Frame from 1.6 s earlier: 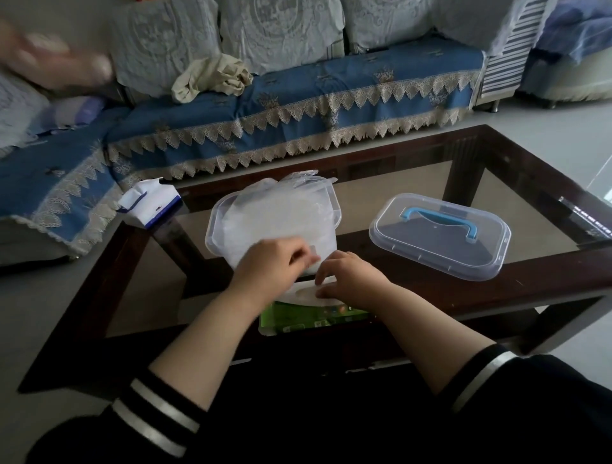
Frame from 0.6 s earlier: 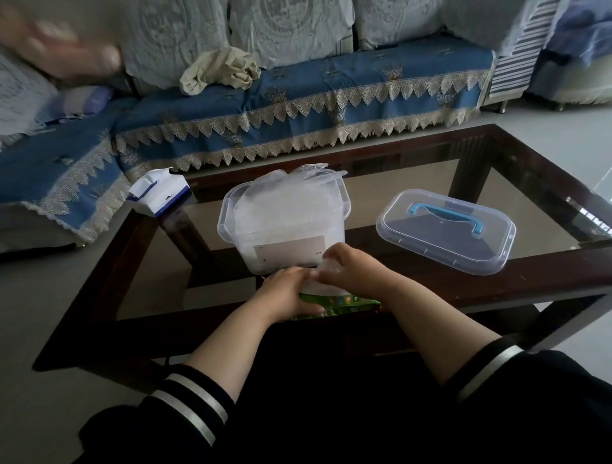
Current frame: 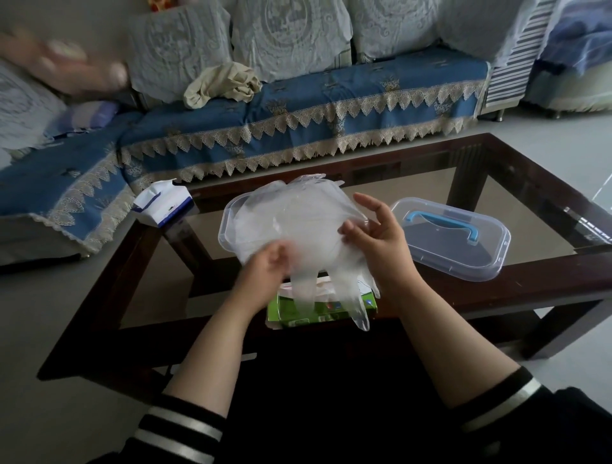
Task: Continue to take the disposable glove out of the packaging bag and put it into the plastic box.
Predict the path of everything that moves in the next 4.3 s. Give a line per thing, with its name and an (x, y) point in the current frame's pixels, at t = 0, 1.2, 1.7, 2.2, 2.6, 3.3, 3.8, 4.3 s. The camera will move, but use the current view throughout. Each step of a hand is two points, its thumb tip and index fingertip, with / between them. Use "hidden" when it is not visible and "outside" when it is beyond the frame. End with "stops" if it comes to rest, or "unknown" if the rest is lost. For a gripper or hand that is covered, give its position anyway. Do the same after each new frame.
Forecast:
clear disposable glove: (320, 254) (308, 167) (292, 209) (288, 209) (288, 209) (288, 209) (288, 209) hidden
clear disposable glove: hidden hidden hidden hidden hidden hidden (324, 271) (325, 255)
left hand: (297, 257)/(301, 249) (254, 163)/(266, 147) (268, 211)/(250, 188) (260, 194)/(252, 193) (325, 310)/(319, 271) (330, 310)/(320, 272) (328, 309)/(315, 272) (310, 274)/(313, 264)
right hand: (344, 226)/(352, 199) (356, 232)/(380, 195) (324, 259)/(339, 256) (317, 293)/(320, 283) (319, 286)/(317, 283) (321, 279)/(315, 280) (314, 270)/(332, 261) (333, 242)/(326, 213)

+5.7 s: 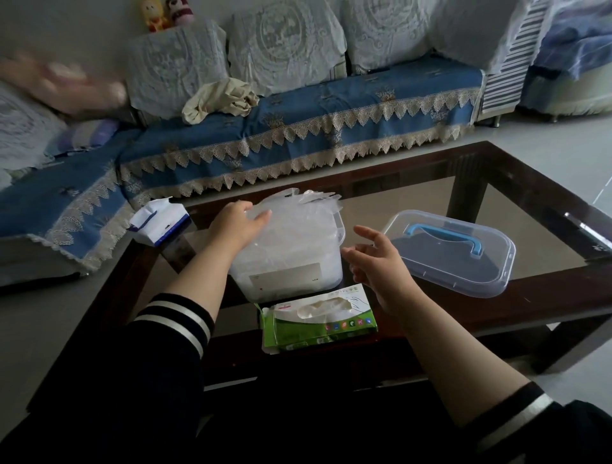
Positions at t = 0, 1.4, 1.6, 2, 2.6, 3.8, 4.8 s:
clear disposable glove: (289, 220) (292, 224) (300, 224) (302, 229) hidden hidden hidden
left hand: (270, 209)/(252, 202) (284, 238)/(280, 210) (289, 250)/(301, 225) (284, 256)/(301, 241) (254, 208)/(260, 210) (314, 332)/(310, 291) (272, 241)/(278, 229)
right hand: (341, 251)/(352, 229) (312, 290)/(317, 287) (310, 293)/(316, 289) (312, 301)/(314, 295) (308, 311)/(310, 304) (321, 293)/(318, 293) (316, 258)/(318, 245)

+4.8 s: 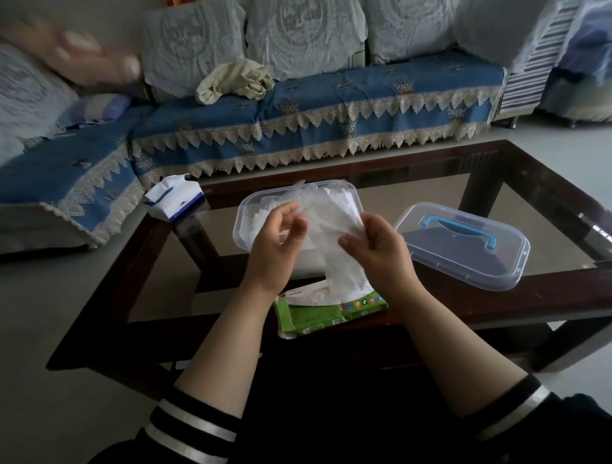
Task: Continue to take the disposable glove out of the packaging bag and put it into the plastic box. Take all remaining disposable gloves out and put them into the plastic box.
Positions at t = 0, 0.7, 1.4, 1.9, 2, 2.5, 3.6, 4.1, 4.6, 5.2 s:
clear disposable glove: (330, 234) (346, 241) (346, 235) (351, 240) (354, 241) (363, 210) (342, 205) (306, 211) (294, 223) (303, 221)
left hand: (305, 215)/(304, 208) (326, 190)/(324, 161) (328, 189)/(323, 176) (315, 208)/(321, 197) (316, 209)/(324, 194) (298, 178)/(299, 166) (280, 158)/(289, 173) (262, 199)/(263, 185) (258, 224)/(260, 213) (280, 232)/(282, 226)
right hand: (340, 239)/(344, 225) (352, 219)/(353, 221) (360, 203)/(355, 213) (347, 213)/(347, 212) (353, 210)/(349, 213) (405, 190)/(393, 197) (374, 184)/(365, 185) (301, 164)/(307, 134) (297, 244)/(295, 204) (302, 247)/(290, 218)

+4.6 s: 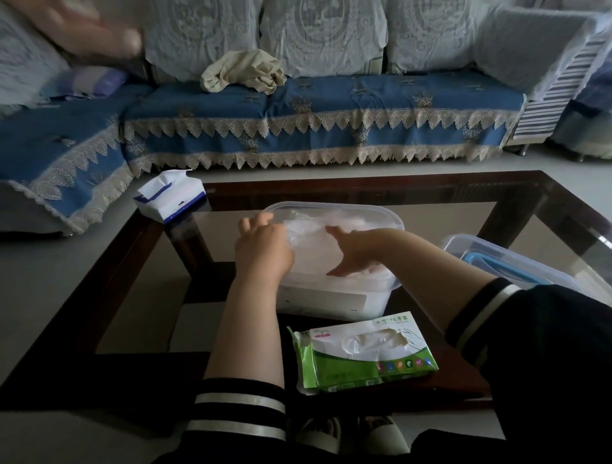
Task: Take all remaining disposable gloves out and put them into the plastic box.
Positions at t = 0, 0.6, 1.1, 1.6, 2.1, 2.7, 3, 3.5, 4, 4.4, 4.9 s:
green and white glove carton: (365, 352) (365, 352) (365, 352) (358, 370) (361, 365) stops
clear disposable glove: (320, 247) (330, 245) (348, 240) (342, 249) (342, 249) hidden hidden hidden hidden hidden hidden
clear disposable glove: hidden hidden hidden hidden hidden (382, 275) (388, 283) (408, 305) (368, 234) (347, 238) (356, 238)
left hand: (279, 246)/(281, 231) (306, 258)/(306, 249) (306, 239)/(310, 240) (370, 354)/(358, 321) (356, 389)/(355, 321) (348, 359)/(343, 327) (347, 211)/(346, 199) (398, 244)/(421, 244) (314, 202)/(332, 178) (310, 247)/(293, 224) (320, 238)/(319, 235)
right hand: (326, 276)/(323, 224) (329, 278)/(315, 239) (387, 180)/(385, 184) (362, 344)/(354, 326) (360, 339)/(355, 330) (428, 263)/(429, 266) (415, 264)/(419, 261) (471, 258)/(432, 241) (443, 242)/(449, 226) (439, 242)/(442, 232) (362, 344)/(361, 329)

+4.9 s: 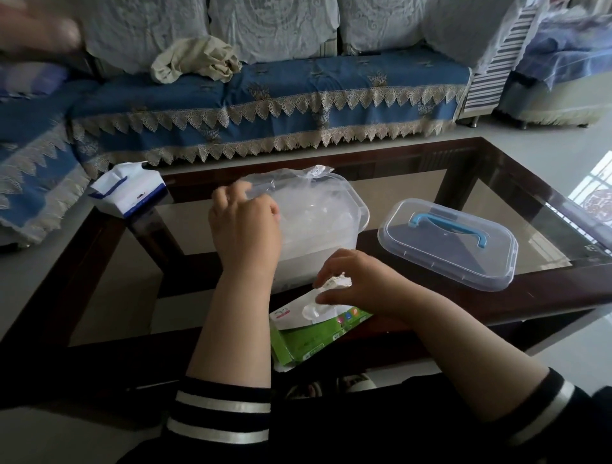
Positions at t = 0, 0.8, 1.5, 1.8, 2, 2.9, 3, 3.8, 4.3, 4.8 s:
clear disposable glove: (304, 206) (277, 208) (285, 207) (288, 214) (290, 212) (296, 223) (296, 223) (296, 223) hidden hidden
clear disposable glove: hidden hidden hidden hidden hidden hidden hidden hidden (325, 238) (326, 253)
left hand: (271, 209)/(271, 207) (235, 236)/(212, 203) (258, 208)/(268, 198) (267, 232)/(273, 224) (277, 232)/(279, 230) (276, 189)/(273, 216) (298, 216)/(290, 242) (311, 335)/(306, 288) (286, 273)/(292, 278) (327, 206)/(330, 179)
right hand: (316, 298)/(315, 287) (254, 232)/(257, 175) (255, 236)/(253, 229) (291, 208)/(281, 206) (304, 242)/(293, 205) (306, 252)/(312, 254) (314, 297)/(311, 292) (316, 294)/(314, 293) (351, 227)/(354, 222) (329, 237)/(341, 234)

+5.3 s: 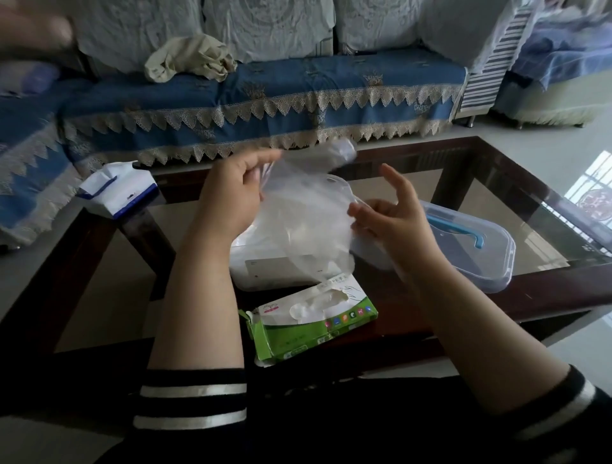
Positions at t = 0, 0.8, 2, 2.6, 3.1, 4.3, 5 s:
clear disposable glove: (306, 206) (291, 214) (283, 216) (283, 216) (283, 216) hidden hidden
clear disposable glove: hidden hidden hidden (305, 279) (321, 301) (317, 267) (323, 267)
left hand: (255, 166)/(279, 146) (249, 229)/(243, 205) (306, 338)/(300, 285) (310, 325)/(302, 289) (320, 330)/(310, 283) (321, 203)/(307, 178) (348, 193)/(333, 192)
right hand: (352, 210)/(380, 171) (340, 189)/(345, 171) (301, 299)/(300, 298) (308, 258)/(309, 271) (294, 294)/(309, 267) (330, 246)/(298, 260) (332, 235)/(322, 248)

